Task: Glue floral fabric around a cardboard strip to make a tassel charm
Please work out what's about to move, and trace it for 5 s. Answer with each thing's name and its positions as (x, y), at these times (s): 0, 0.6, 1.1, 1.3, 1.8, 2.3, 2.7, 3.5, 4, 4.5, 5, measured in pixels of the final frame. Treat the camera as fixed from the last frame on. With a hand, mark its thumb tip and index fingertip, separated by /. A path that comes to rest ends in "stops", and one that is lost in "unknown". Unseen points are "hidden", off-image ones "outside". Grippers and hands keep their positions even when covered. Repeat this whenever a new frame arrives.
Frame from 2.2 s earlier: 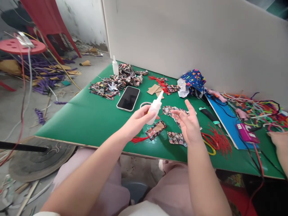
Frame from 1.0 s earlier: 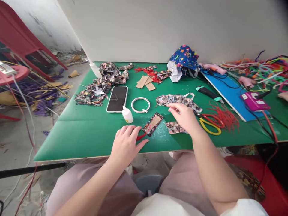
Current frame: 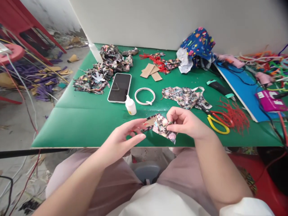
small floral fabric piece: (165, 128) (159, 132) (148, 135) (150, 136) (161, 122) (155, 121) (157, 119) (148, 123) (147, 124) (152, 121) (154, 120)
left hand: (144, 134)/(147, 120) (150, 125)/(146, 112) (139, 139)/(139, 129) (142, 140)/(146, 129) (153, 125)/(145, 109) (144, 120)/(137, 116) (149, 126)/(149, 122) (140, 128)/(144, 119) (138, 125)/(140, 117) (161, 145)/(152, 121) (159, 142)/(152, 120)
right hand: (166, 128)/(172, 123) (163, 138)/(156, 123) (165, 136)/(154, 117) (147, 151)/(142, 141) (160, 114)/(161, 109) (160, 114)/(161, 112) (162, 112)/(163, 109) (157, 119)/(157, 118) (157, 119)/(157, 118) (159, 116)/(159, 117) (161, 115)/(162, 115)

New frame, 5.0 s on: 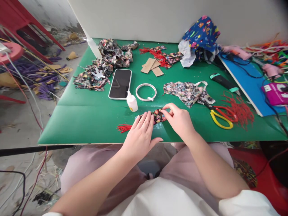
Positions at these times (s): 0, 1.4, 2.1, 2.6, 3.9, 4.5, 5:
small floral fabric piece: (156, 116) (149, 121) (155, 118) (156, 118) (163, 124) (174, 117) (174, 117)
fabric-backed cardboard strip with red tassel: (155, 118) (149, 121) (154, 119) (156, 118) (162, 125) (173, 118) (173, 118)
left hand: (162, 138)/(154, 116) (148, 133)/(148, 119) (156, 134)/(147, 114) (161, 133)/(156, 115) (164, 131)/(164, 107) (161, 118)/(153, 112) (158, 160)/(154, 153)
right hand: (163, 111)/(163, 110) (151, 130)/(148, 116) (161, 123)/(163, 105) (157, 126)/(159, 110) (168, 124)/(164, 123) (186, 103)/(189, 104) (153, 91)/(151, 90)

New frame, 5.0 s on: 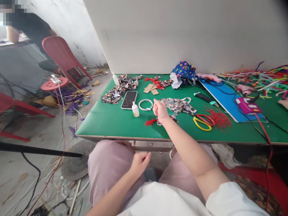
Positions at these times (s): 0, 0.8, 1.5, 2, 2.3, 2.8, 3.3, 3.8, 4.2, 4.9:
left hand: (153, 158)/(151, 154) (160, 177)/(160, 173) (160, 177)/(159, 172) (160, 178)/(160, 172) (161, 178)/(161, 173) (147, 123)/(149, 122) (158, 96)/(157, 91) (156, 99)/(158, 97) (154, 100)/(156, 101) (157, 103)/(159, 102)
right hand: (149, 103)/(148, 102) (157, 102)/(156, 102) (173, 95)/(170, 95) (172, 94)/(170, 94) (162, 102)/(160, 101) (182, 95)/(152, 96) (191, 90)/(165, 86) (190, 92)/(168, 86) (196, 96)/(174, 85) (175, 115)/(173, 88)

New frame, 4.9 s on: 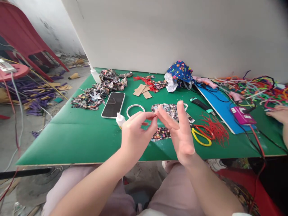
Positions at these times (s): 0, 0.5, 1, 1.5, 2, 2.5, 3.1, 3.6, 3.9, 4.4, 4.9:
left hand: (154, 119)/(157, 118) (154, 119)/(157, 119) (156, 118)/(156, 120) (152, 127)/(156, 123) (154, 128)/(156, 126) (150, 127)/(152, 129) (150, 128)/(153, 129) (148, 128)/(150, 131) (149, 129)/(151, 133) (148, 128)/(150, 129) (148, 128)/(149, 130)
right hand: (191, 158)/(182, 103) (192, 146)/(182, 101) (209, 119)/(181, 97) (204, 132)/(164, 104) (152, 162)/(155, 112) (144, 157)/(152, 114) (144, 157)/(152, 112) (142, 150)/(150, 114) (145, 159)/(151, 112) (142, 150)/(149, 114) (141, 151)/(149, 115)

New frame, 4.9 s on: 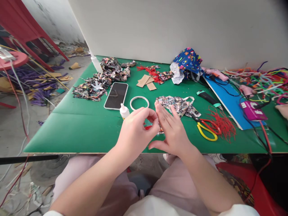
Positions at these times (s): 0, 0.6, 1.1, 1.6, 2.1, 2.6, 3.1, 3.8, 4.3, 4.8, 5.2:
left hand: (154, 120)/(156, 123) (157, 120)/(160, 123) (157, 121)/(160, 122) (157, 120)/(159, 122) (154, 120)/(157, 122) (156, 118)/(159, 121) (154, 117)/(156, 119) (149, 111)/(151, 119) (149, 117)/(149, 115) (152, 118)/(155, 120) (150, 117)/(151, 121)
right hand: (147, 143)/(155, 106) (186, 153)/(157, 105) (149, 157)/(159, 103) (150, 156)/(157, 104) (146, 137)/(157, 105) (147, 144)/(159, 102) (149, 147)/(160, 101) (186, 138)/(155, 105) (192, 128)/(159, 106) (155, 144)/(158, 109) (149, 142)/(153, 112)

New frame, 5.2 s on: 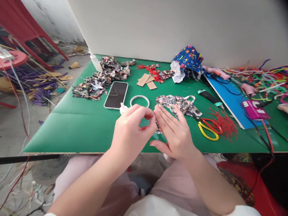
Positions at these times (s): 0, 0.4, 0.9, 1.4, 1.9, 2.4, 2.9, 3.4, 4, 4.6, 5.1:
left hand: (150, 116)/(152, 121) (150, 118)/(152, 122) (150, 117)/(152, 118) (150, 116)/(150, 121) (149, 117)/(149, 121) (150, 116)/(152, 115) (157, 126)/(163, 127) (160, 135)/(160, 136) (160, 133)/(158, 136) (159, 130)/(160, 132) (155, 127)/(160, 132)
right hand: (150, 142)/(154, 111) (152, 139)/(154, 111) (151, 137)/(155, 112) (149, 138)/(152, 113) (150, 139)/(152, 114) (162, 143)/(152, 114) (166, 128)/(158, 129) (164, 133)/(156, 135) (164, 133)/(157, 136) (165, 131)/(158, 133) (165, 132)/(159, 133)

